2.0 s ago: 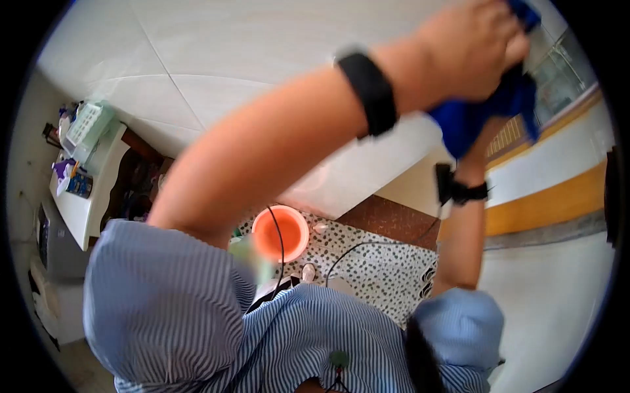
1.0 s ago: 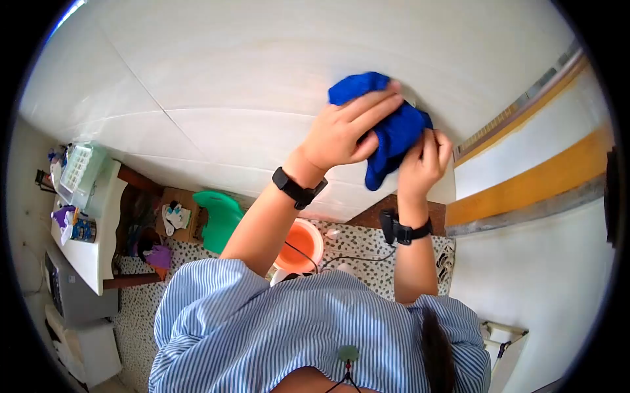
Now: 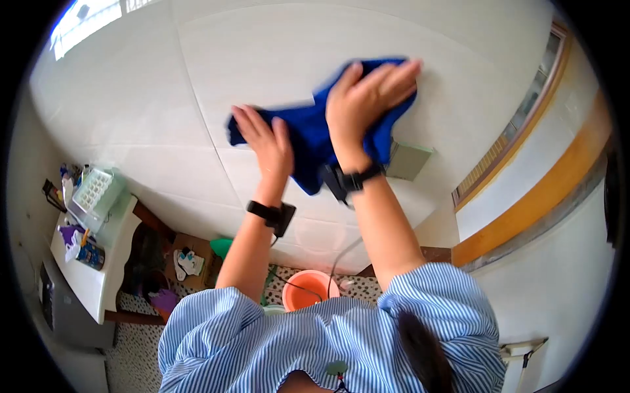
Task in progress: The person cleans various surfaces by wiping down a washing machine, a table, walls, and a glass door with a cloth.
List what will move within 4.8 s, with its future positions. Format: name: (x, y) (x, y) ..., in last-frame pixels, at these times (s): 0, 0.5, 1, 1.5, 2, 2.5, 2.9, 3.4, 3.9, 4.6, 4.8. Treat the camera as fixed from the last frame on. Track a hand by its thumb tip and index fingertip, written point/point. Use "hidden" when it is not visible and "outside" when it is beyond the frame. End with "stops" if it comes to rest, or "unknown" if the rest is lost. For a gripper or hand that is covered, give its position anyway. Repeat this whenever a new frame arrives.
blue cleaning cloth: (317, 126) (303, 69) (467, 129) (431, 197) (424, 196) (392, 216) (298, 204) (284, 222) (384, 243) (286, 240) (331, 251)
left hand: (283, 121)/(250, 105) (271, 72)/(246, 61) (471, 144)/(488, 125) (418, 205)/(417, 182) (406, 221)/(408, 203) (370, 210)/(355, 193) (275, 211)/(256, 218) (284, 221)/(281, 220) (370, 254)/(368, 255) (278, 242)/(280, 241) (324, 249)/(329, 247)
right hand: (348, 73)/(380, 62) (270, 19)/outside (492, 118)/(508, 112) (447, 179)/(457, 167) (435, 178)/(446, 167) (402, 200)/(413, 185) (267, 178)/(261, 160) (279, 212)/(269, 203) (377, 237)/(374, 235) (295, 239)/(288, 234) (336, 248)/(331, 246)

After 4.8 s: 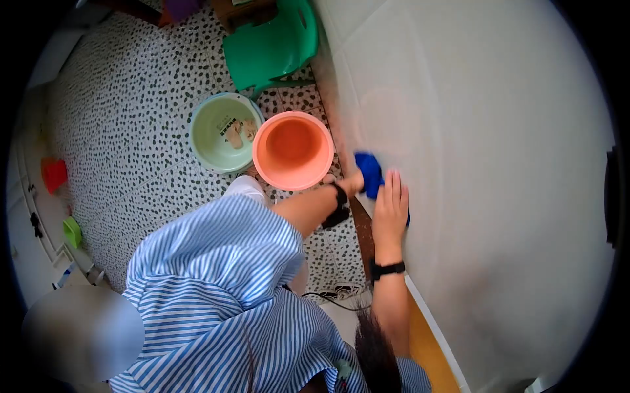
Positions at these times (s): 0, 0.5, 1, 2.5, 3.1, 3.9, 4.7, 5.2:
blue cleaning cloth: (374, 181) (361, 277) (444, 384) (457, 378) (451, 374) (457, 366) outside outside
left hand: (373, 165)/(377, 168) (345, 248)/(340, 239) outside (458, 375)/(477, 374) (453, 356)/(472, 351) (449, 351)/(472, 350) (440, 386)/(453, 389) (383, 390)/(385, 390)
right hand: (383, 195)/(384, 185) (383, 296)/(387, 290) (458, 377)/(463, 373) (433, 384)/(464, 377) (438, 392)/(458, 389) (446, 381)/(475, 380) outside outside

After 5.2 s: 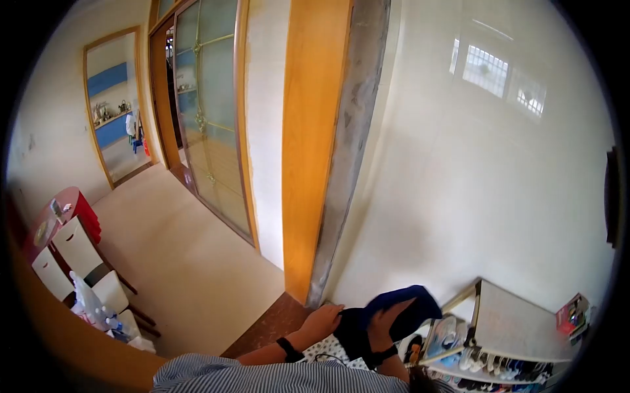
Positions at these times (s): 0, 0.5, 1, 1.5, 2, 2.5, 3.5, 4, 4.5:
blue cleaning cloth: (384, 314) (310, 177) (301, 95) (300, 183) (297, 178) (278, 81) (292, 92) (252, 82) (277, 123)
left hand: (340, 319)/(342, 310) (271, 176)/(271, 171) (290, 89)/(286, 74) (284, 176)/(288, 170) (282, 193)/(288, 185) (267, 105)/(270, 96) (278, 118)/(279, 104) (260, 111)/(255, 101) (267, 129)/(270, 121)
right hand: (377, 304)/(401, 294) (318, 169)/(343, 151) (295, 106)/(309, 87) (293, 186)/(300, 180) (294, 171)/(309, 164) (285, 73)/(294, 63) (300, 79)/(308, 70) (248, 86)/(244, 75) (289, 118)/(300, 117)

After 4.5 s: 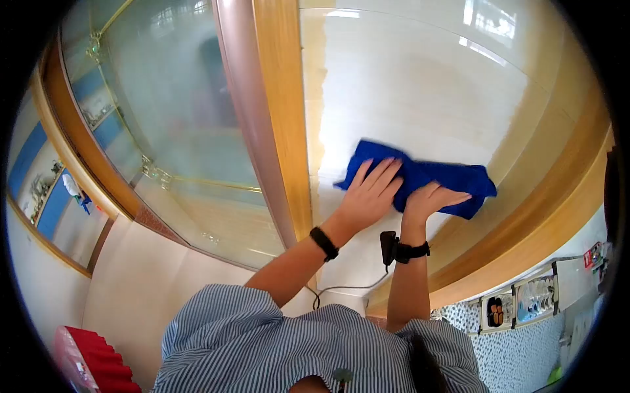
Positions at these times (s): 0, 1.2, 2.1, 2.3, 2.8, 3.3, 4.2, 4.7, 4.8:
blue cleaning cloth: (415, 181) hidden (436, 194) (404, 223) (333, 225) (425, 235) (325, 227) (391, 247) (369, 261)

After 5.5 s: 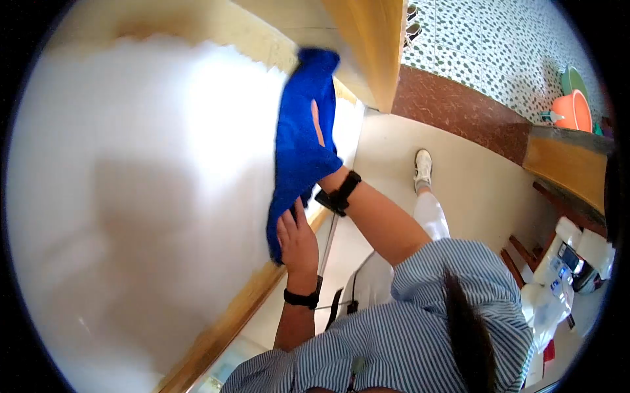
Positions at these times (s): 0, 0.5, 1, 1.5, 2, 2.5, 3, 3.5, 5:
blue cleaning cloth: (300, 147) (343, 155) (351, 150) (346, 177) (442, 89) outside hidden hidden hidden
left hand: (299, 221)/(294, 199) (337, 199)/(334, 180) (356, 179)/(357, 165) (342, 230)/(339, 213) (357, 202)/(309, 169) (484, 95)/outside outside unknown
right hand: (284, 125)/(282, 114) (328, 140)/(329, 127) (337, 139)/(343, 133) (351, 165)/(360, 155) (422, 74)/(438, 46) unknown

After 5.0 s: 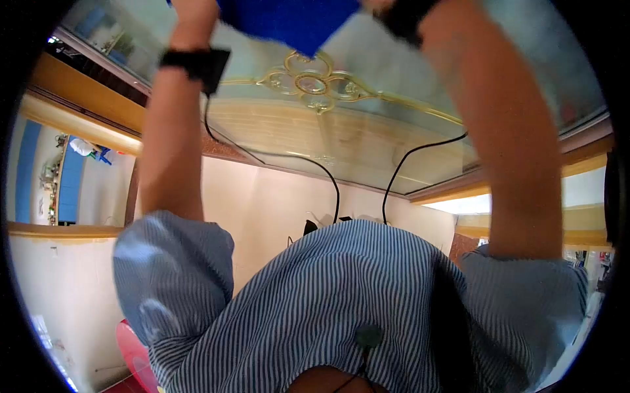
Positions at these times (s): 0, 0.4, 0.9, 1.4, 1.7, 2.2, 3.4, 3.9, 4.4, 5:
blue cleaning cloth: hidden (360, 89) (413, 76) (431, 83) (473, 44) (470, 19) hidden outside hidden hidden

